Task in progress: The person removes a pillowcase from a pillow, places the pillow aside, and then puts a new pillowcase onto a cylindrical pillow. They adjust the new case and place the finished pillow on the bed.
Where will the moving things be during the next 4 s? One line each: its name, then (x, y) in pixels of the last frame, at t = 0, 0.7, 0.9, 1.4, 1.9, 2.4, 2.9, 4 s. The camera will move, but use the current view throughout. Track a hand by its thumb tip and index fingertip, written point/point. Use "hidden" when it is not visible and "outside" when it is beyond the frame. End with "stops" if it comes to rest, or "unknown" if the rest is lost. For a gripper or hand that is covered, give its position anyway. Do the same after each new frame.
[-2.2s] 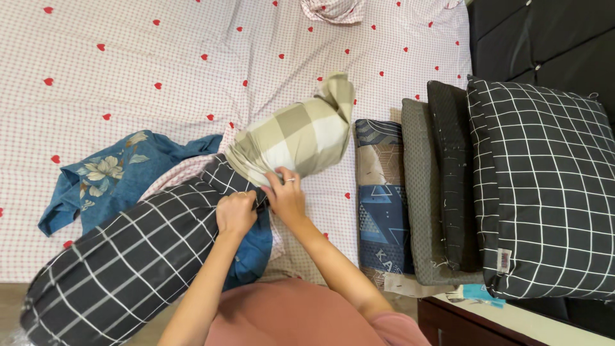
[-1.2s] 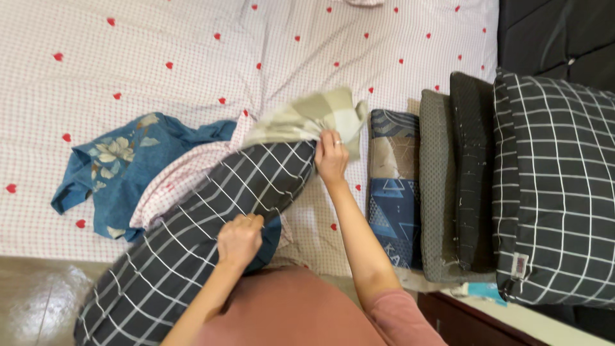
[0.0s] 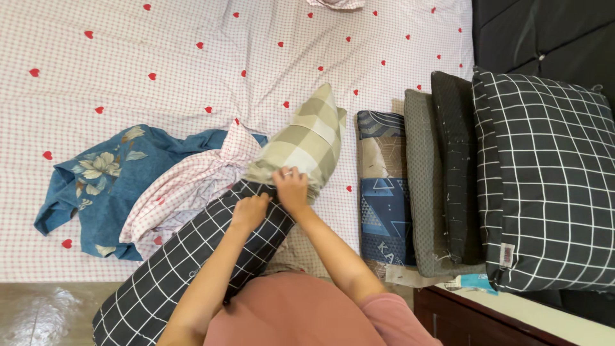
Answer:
black grid-patterned bolster: (207, 245) (213, 242) (212, 248) (209, 263) (212, 263) (209, 235) (228, 248) (233, 241)
green checked pillowcase: (303, 139) (310, 126) (313, 133) (314, 140) (320, 139) (311, 108) (308, 123) (316, 112)
left hand: (270, 199)/(262, 203) (271, 222)/(261, 227) (266, 196)/(258, 201) (262, 191)/(259, 194) (276, 195)/(271, 203) (270, 185)/(263, 193) (256, 179)/(248, 173) (281, 212)/(272, 220)
right hand: (280, 179)/(277, 171) (305, 149)/(307, 144) (307, 166)/(310, 161) (298, 180)/(299, 162) (306, 160)/(307, 157) (313, 140)/(315, 140) (331, 183)/(330, 180) (323, 139)/(330, 134)

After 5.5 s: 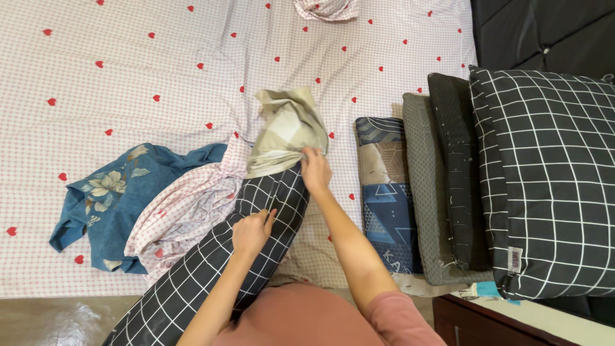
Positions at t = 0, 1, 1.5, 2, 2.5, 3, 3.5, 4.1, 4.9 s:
black grid-patterned bolster: (216, 264) (221, 253) (226, 262) (227, 250) (217, 247) (218, 251) (219, 267) (222, 254) (210, 191)
green checked pillowcase: (286, 130) (308, 144) (310, 149) (289, 130) (282, 127) (306, 145) (316, 157) (300, 142) (342, 149)
left hand: (275, 211)/(264, 222) (274, 190)/(266, 196) (276, 205)/(272, 214) (276, 211)/(269, 222) (261, 212)/(254, 219) (274, 186)/(257, 185) (281, 208)/(273, 214) (280, 212)/(271, 220) (141, 208)/(142, 232)
right hand: (304, 161)/(304, 151) (312, 173)/(314, 163) (305, 166)/(310, 161) (315, 132)/(320, 132) (313, 129)/(319, 127) (317, 182)/(320, 176) (295, 171)/(298, 168) (318, 139)/(318, 140) (382, 123)/(386, 128)

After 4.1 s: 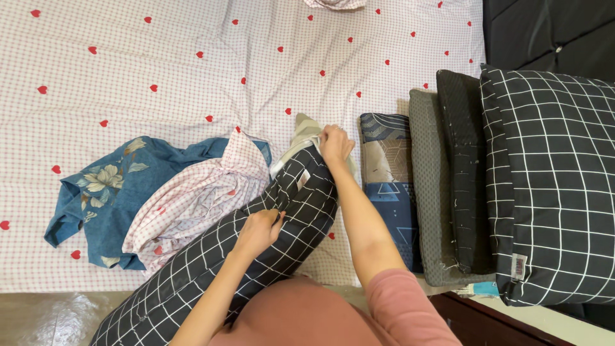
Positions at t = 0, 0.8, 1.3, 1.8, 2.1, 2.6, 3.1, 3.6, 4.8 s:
black grid-patterned bolster: (223, 255) (209, 190) (105, 181) (167, 141) (239, 136) (355, 167) (344, 173) (350, 160) (351, 154)
green checked pillowcase: (304, 136) (347, 145) (264, 142) (200, 153) stops
pink checked pillowcase with hearts: (336, 4) (336, 4) (336, 4) (336, 4) (336, 4) (336, 4) (336, 4) (336, 4) outside
left hand: (284, 215)/(274, 222) (140, 210)/(141, 233) (6, 299)/(24, 278) (22, 109)/(12, 83) (174, 50)/(175, 45) (324, 217)/(325, 187) (284, 180)/(281, 159) (275, 127)/(259, 108) (272, 126)/(236, 106)
right hand: (323, 136)/(324, 136) (391, 121)/(395, 126) (243, 169)/(234, 155) (233, 241)/(224, 229) (275, 179)/(279, 164) (383, 156)/(388, 161) (362, 190)/(372, 185) (320, 115)/(322, 99) (315, 17)/outside

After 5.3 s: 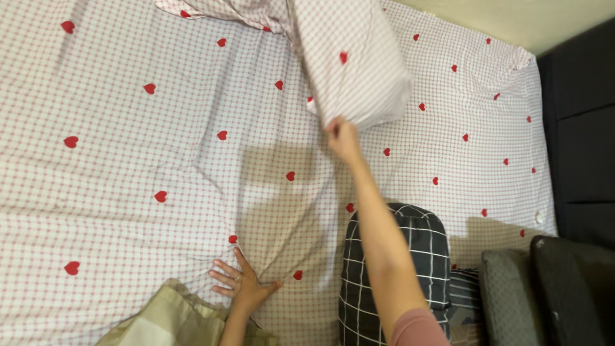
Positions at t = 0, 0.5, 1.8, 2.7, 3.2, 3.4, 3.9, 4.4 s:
pink checked pillowcase with hearts: (348, 53) outside hidden hidden hidden hidden hidden hidden
grey bolster with blue trim: hidden hidden (233, 247) (275, 292) outside outside hidden outside
left hand: (282, 283)/(232, 251) (275, 280)/(255, 255) outside outside outside outside unknown
right hand: (330, 128)/(329, 128) (254, 289)/(249, 277) outside outside outside outside outside unknown

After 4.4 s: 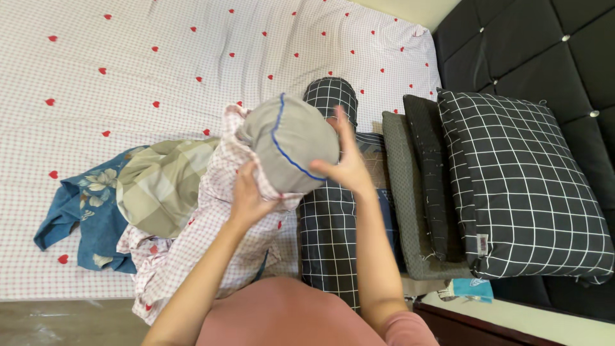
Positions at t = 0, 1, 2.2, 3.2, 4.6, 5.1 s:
pink checked pillowcase with hearts: (216, 226) (216, 245) (233, 220) (235, 218) (274, 229) (264, 227)
grey bolster with blue trim: (291, 144) (299, 169) (289, 111) (282, 130) (317, 116) (285, 134)
left hand: (282, 196)/(251, 157) (276, 221)/(247, 157) (294, 165)/(300, 149) (276, 206)/(276, 200) (257, 187)/(260, 176) (255, 142)/(244, 132)
right hand: (311, 165)/(341, 110) (329, 173)/(334, 138) (317, 76)/(333, 68) (298, 160)/(300, 159) (360, 143)/(350, 137) (310, 156)/(305, 157)

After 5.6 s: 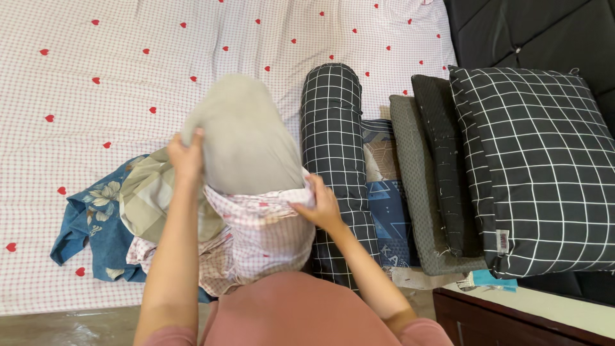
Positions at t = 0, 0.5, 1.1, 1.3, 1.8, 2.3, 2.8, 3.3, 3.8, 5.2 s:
pink checked pillowcase with hearts: (264, 231) (265, 209) (267, 206) (244, 217) (227, 232) (215, 216) (259, 169) (263, 175) (260, 174) (255, 136)
grey bolster with blue trim: (248, 144) (210, 109) (210, 109) (210, 109) (192, 114) (186, 98) (339, 60) (372, 90) (359, 93) (379, 97)
left hand: (199, 130)/(196, 133) (249, 189)/(240, 168) (262, 232)/(258, 236) (212, 245)/(208, 247) (199, 267)/(193, 272) (162, 249)/(165, 256) (185, 221)/(191, 224) (164, 240)/(166, 250) (188, 225)/(184, 227) (174, 135)/(176, 124)
right hand: (292, 207)/(306, 180) (289, 229)/(288, 227) (285, 205)/(285, 194) (291, 177)/(285, 171) (221, 158)/(237, 145) (225, 120)/(224, 119) (338, 90)/(334, 82) (377, 92)/(370, 87) (383, 97)/(364, 86) (400, 87)/(386, 75)

